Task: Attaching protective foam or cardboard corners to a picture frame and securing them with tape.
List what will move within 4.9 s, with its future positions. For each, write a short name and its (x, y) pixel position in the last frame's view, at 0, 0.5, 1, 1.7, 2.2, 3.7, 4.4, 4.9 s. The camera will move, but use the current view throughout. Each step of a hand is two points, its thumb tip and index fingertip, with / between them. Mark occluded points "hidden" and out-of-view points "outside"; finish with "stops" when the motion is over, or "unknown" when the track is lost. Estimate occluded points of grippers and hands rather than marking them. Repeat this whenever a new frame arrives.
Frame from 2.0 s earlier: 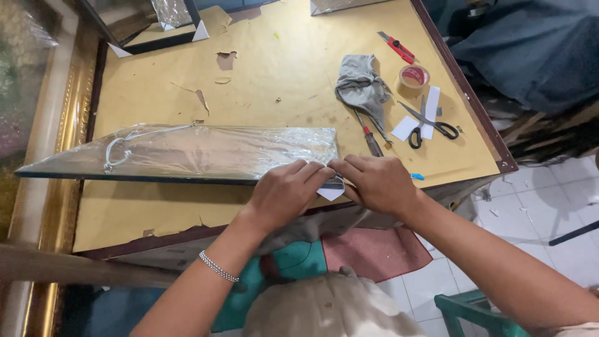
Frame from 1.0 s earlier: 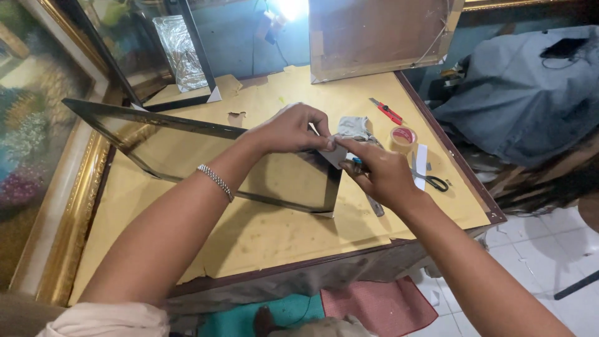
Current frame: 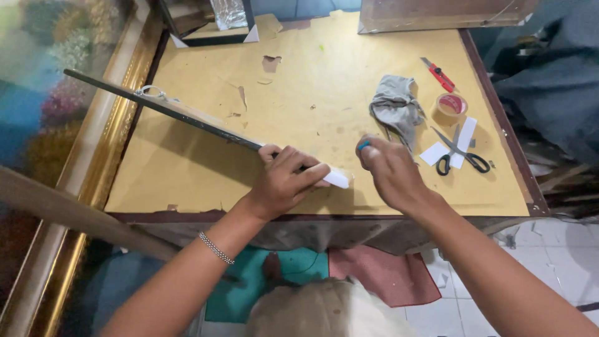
black-framed mirror wrapped in plastic: (206, 126) (211, 155) (209, 144) (240, 85) (296, 43) hidden outside outside
blue and metal stapler: (369, 152) (351, 197) (355, 183) (384, 89) (446, 132) (441, 168) outside outside
white cardboard corner piece: (337, 178) (320, 206) (321, 193) (356, 83) (462, 100) hidden (362, 74) (350, 54)
white cardboard corner piece: (433, 154) (433, 154) (433, 154) (433, 154) hidden (431, 149) outside outside
left hand: (331, 183)/(330, 168) (316, 214)/(313, 197) (318, 199)/(311, 182) (207, 15)/(188, 4) outside unknown
right hand: (365, 146)/(362, 162) (318, 217)/(312, 183) (319, 199)/(316, 174) (373, 67)/(365, 74) (480, 96)/(462, 107) (425, 155)/(435, 137) outside outside

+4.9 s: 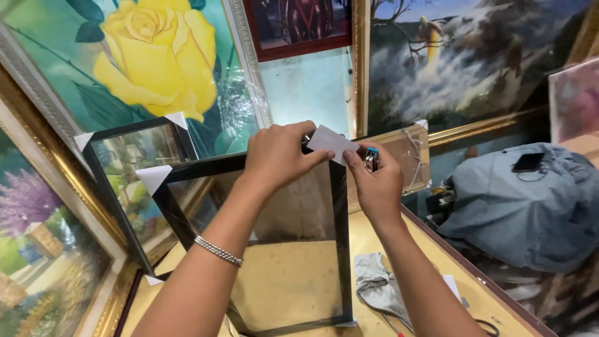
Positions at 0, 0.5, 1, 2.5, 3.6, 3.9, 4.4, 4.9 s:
black-framed mirror wrapped in plastic: (276, 248) (253, 269) outside outside outside outside outside outside
blue and metal stapler: (372, 164) (339, 210) (411, 261) outside outside outside outside outside
white cardboard corner piece: (348, 324) outside outside hidden outside outside hidden hidden
white cardboard corner piece: (332, 144) (329, 159) (356, 237) outside outside outside outside outside
left hand: (332, 152)/(312, 146) (328, 168)/(309, 157) (350, 256)/(350, 225) outside outside/(364, 299) outside outside outside
right hand: (346, 153)/(358, 145) (334, 189)/(351, 164) (368, 239)/(385, 215) outside outside/(383, 313) outside outside outside

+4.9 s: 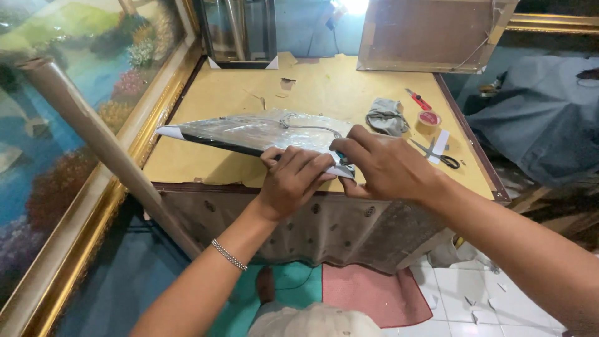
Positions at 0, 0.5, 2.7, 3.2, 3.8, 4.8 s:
black-framed mirror wrapped in plastic: (262, 136) (261, 133) outside (293, 57) (297, 45) (305, 39)
blue and metal stapler: (351, 159) (374, 156) hidden hidden (408, 140) (408, 140)
white cardboard corner piece: (342, 172) (340, 170) hidden (204, 1) outside outside
left hand: (335, 177)/(334, 156) (335, 175)/(333, 156) outside (203, 4)/(207, 15) (334, 22)/(321, 32) (387, 49)/(392, 43)
right hand: (342, 177)/(333, 147) (338, 175)/(335, 150) (370, 37)/(382, 38) (326, 41)/(338, 35) (400, 50)/(409, 34) (395, 53)/(399, 50)

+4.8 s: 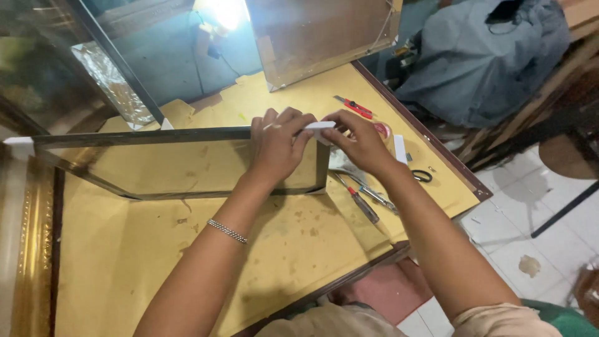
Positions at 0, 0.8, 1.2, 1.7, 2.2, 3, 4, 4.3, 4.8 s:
black-framed mirror wrapped in plastic: (192, 164) (190, 187) (163, 208) (164, 223) (163, 221) (160, 219) (159, 215) (158, 213) (163, 208)
blue and metal stapler: (376, 197) (377, 150) (328, 184) (302, 230) (301, 228) (320, 201) (304, 223) (320, 193) (321, 198)
white cardboard corner piece: (321, 129) (323, 169) (312, 219) (302, 241) (301, 237) (299, 233) (299, 229) (301, 225) (303, 221)
white cardboard corner piece: (20, 146) (11, 185) (7, 208) (4, 237) (3, 232) (1, 230) (3, 225) (3, 223) (10, 217)
left hand: (314, 133)/(316, 121) (315, 170)/(313, 157) (304, 228)/(302, 210) (295, 248)/(291, 232) (294, 245)/(290, 226) (292, 243)/(286, 227) (291, 236)/(284, 221) (294, 233)/(290, 217) (295, 229)/(294, 213)
right hand: (325, 131)/(326, 119) (368, 148)/(373, 131) (324, 180)/(323, 192) (300, 247)/(286, 215) (298, 241)/(288, 215) (319, 201)/(315, 202) (296, 232)/(287, 212) (314, 216)/(308, 191) (317, 201)/(315, 194)

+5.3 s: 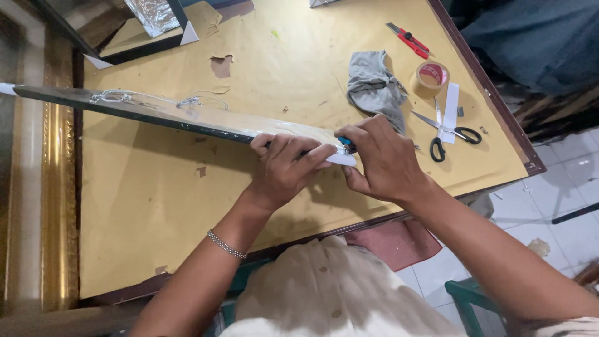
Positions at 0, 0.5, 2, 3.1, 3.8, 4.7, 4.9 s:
black-framed mirror wrapped in plastic: (183, 115) (187, 114) (248, 53) (264, 115) (266, 118) (261, 119) (261, 119)
blue and metal stapler: (354, 144) (354, 147) (418, 138) stops
white cardboard corner piece: (343, 159) (343, 156) outside (351, 196) (347, 187) stops
white cardboard corner piece: (7, 89) (10, 89) outside outside (284, 19) stops
left hand: (331, 165)/(333, 144) (335, 162)/(333, 144) (189, 114)/(179, 115) (206, 129)/(210, 143) (223, 158)/(211, 148) (215, 188)/(205, 168) (214, 187)/(205, 168)
right hand: (341, 167)/(340, 129) (343, 163)/(342, 136) (370, 37)/(360, 59) (327, 111)/(328, 116) (326, 124)/(332, 118) (342, 147)/(338, 134) (343, 146)/(340, 133)

